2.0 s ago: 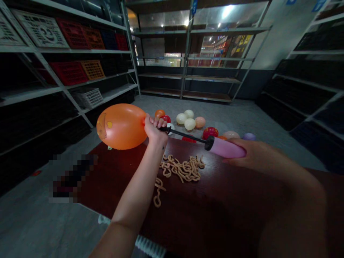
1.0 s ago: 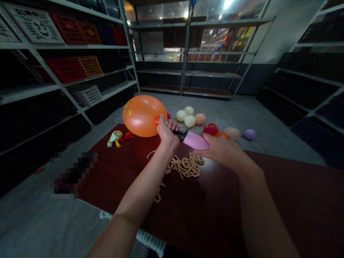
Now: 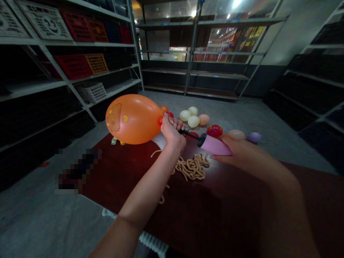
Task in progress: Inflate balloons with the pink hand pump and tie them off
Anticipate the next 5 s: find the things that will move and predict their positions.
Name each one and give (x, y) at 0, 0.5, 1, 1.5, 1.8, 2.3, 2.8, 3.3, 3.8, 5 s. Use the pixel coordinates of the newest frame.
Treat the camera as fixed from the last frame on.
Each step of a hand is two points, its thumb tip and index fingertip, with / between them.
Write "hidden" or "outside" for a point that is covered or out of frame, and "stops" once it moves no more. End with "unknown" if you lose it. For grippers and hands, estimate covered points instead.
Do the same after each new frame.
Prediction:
orange balloon with bear print: (134, 119) (146, 119) (102, 119) (133, 116) (136, 121) (96, 113) (128, 108) (148, 117) (115, 121) (141, 120)
pink hand pump: (212, 145) (202, 140) (223, 143) (207, 139) (199, 136) (210, 141) (221, 153) (211, 151) (227, 152) (213, 151)
left hand: (167, 112)/(170, 124) (168, 112)/(171, 122) (144, 103)/(148, 115) (164, 109)/(170, 123) (163, 108)/(169, 121) (146, 103)/(155, 117) (173, 109)/(183, 127) (183, 117)/(189, 132) (162, 108)/(169, 123) (173, 114)/(177, 128)
right hand: (213, 154)/(215, 147) (202, 149)/(206, 139) (223, 152)/(222, 141) (208, 146)/(212, 135) (202, 142)/(206, 136) (211, 144)/(214, 136) (218, 154)/(222, 149) (210, 154)/(216, 148) (229, 154)/(232, 148) (218, 155)/(220, 147)

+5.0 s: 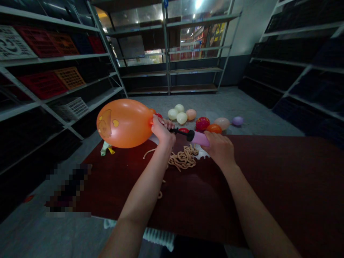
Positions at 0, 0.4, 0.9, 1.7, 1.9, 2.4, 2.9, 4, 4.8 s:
orange balloon with bear print: (125, 123) (99, 129) (137, 116) (107, 125) (106, 121) (128, 116) (135, 118) (123, 113) (109, 122)
pink hand pump: (199, 138) (208, 138) (200, 140) (206, 138) (205, 139) (197, 141) (196, 140) (197, 141) (206, 139)
left hand: (155, 112)/(162, 124) (138, 107)/(149, 120) (166, 114)/(175, 128) (145, 109)/(153, 122) (142, 111)/(149, 121) (164, 113)/(173, 126) (163, 114)/(169, 125) (165, 114)/(174, 127) (148, 112)/(155, 123)
right hand: (204, 141)/(205, 134) (211, 140)/(212, 134) (201, 144)/(205, 138) (210, 140)/(212, 134) (210, 141)/(211, 135) (199, 146)/(203, 138) (197, 144)/(201, 137) (198, 144)/(202, 138) (210, 142)/(210, 136)

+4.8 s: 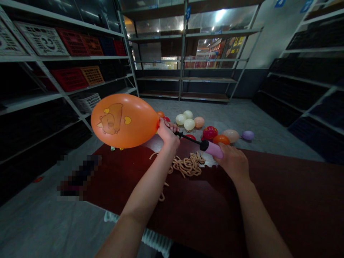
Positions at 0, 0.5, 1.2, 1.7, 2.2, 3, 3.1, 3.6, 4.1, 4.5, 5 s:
orange balloon with bear print: (125, 121) (131, 124) (137, 123) (119, 130) (144, 118) (118, 128) (120, 125) (149, 117) (131, 117) (117, 125) (143, 121)
pink hand pump: (213, 149) (210, 150) (205, 149) (216, 148) (206, 149) (211, 149) (212, 149) (206, 149) (205, 149) (210, 149) (207, 148)
left hand: (160, 116)/(166, 127) (165, 119)/(168, 128) (167, 120)/(169, 129) (152, 114)/(161, 123) (176, 121)/(182, 132) (153, 114)/(157, 124) (154, 113)/(159, 124) (178, 120)/(185, 134) (167, 117)/(174, 130) (150, 113)/(159, 126) (176, 120)/(185, 134)
right hand: (217, 153)/(218, 147) (214, 152)/(216, 146) (207, 153)/(211, 145) (218, 151)/(223, 145) (205, 151)/(211, 146) (217, 152)/(220, 145) (216, 151)/(220, 146) (205, 152)/(213, 148) (209, 152)/(215, 147) (214, 151)/(218, 146) (206, 151)/(213, 148)

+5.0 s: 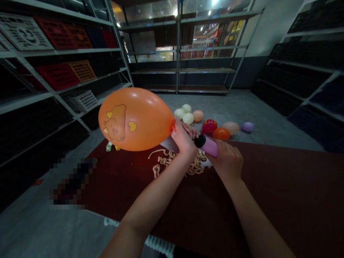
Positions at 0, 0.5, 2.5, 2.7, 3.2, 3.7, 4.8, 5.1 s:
orange balloon with bear print: (136, 119) (107, 118) (204, 140) (205, 137) (206, 141) (200, 121) (209, 108) (215, 106)
pink hand pump: (209, 145) (192, 152) (219, 189) stops
left hand: (173, 116)/(184, 131) (163, 122)/(175, 141) (190, 191)/(191, 191) (189, 187)/(190, 190) (199, 190)/(195, 190) (199, 169)/(199, 165) (188, 153)/(180, 155) (188, 157)/(183, 158)
right hand: (207, 148)/(214, 143) (188, 156)/(192, 141) (201, 199)/(190, 181) (202, 195)/(192, 179) (205, 186)/(195, 174) (205, 162)/(197, 153) (215, 137)/(213, 134) (218, 136)/(214, 132)

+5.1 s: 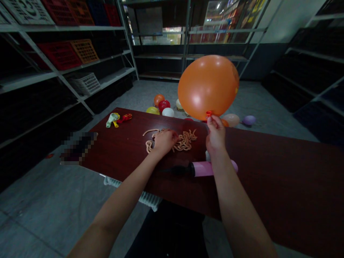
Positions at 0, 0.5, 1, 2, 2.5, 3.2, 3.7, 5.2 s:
orange balloon with bear print: (208, 87) (212, 90) (187, 69) (184, 81) (176, 88) (192, 86) (200, 73) (188, 81)
short piece of beige string: hidden (180, 118) (193, 92) (199, 92) (199, 104) (188, 100) hidden (206, 104)
left hand: (179, 136)/(176, 137) (181, 101)/(187, 102) (197, 91)/(199, 88) (194, 95)/(198, 95) (197, 104)/(199, 104) (191, 87)/(190, 91) (201, 97)/(201, 97) (196, 91)/(201, 88)
right hand: (208, 117)/(206, 114) (210, 112)/(210, 110) (189, 102)/(187, 99) (197, 95)/(192, 96) (199, 95)/(193, 99) (187, 103)/(186, 103) (192, 104)/(190, 107) (203, 95)/(201, 100)

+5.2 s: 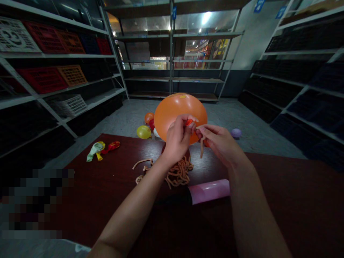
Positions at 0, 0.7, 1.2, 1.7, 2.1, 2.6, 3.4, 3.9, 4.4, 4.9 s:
orange balloon with bear print: (180, 113) (196, 96) (193, 112) (197, 117) (179, 113) (187, 107) (184, 108) (193, 103) (187, 101) (198, 95)
short piece of beige string: (202, 136) (204, 134) (198, 135) (205, 137) (204, 131) (204, 121) (195, 123) (198, 129) (196, 125) (182, 117)
left hand: (190, 124)/(194, 120) (198, 128)/(195, 130) (197, 128)/(194, 129) (203, 127)/(201, 127) (200, 121)/(196, 121) (196, 123)/(196, 118) (191, 120)/(192, 124) (195, 133)/(196, 130) (194, 128)/(193, 123) (179, 108)/(177, 115)
right hand: (197, 127)/(196, 131) (199, 128)/(198, 128) (192, 135)/(193, 140) (192, 135)/(192, 134) (191, 131)/(189, 128) (196, 121)/(193, 123) (198, 126)/(193, 128) (200, 126)/(195, 128) (196, 126)/(195, 125) (185, 127)/(185, 132)

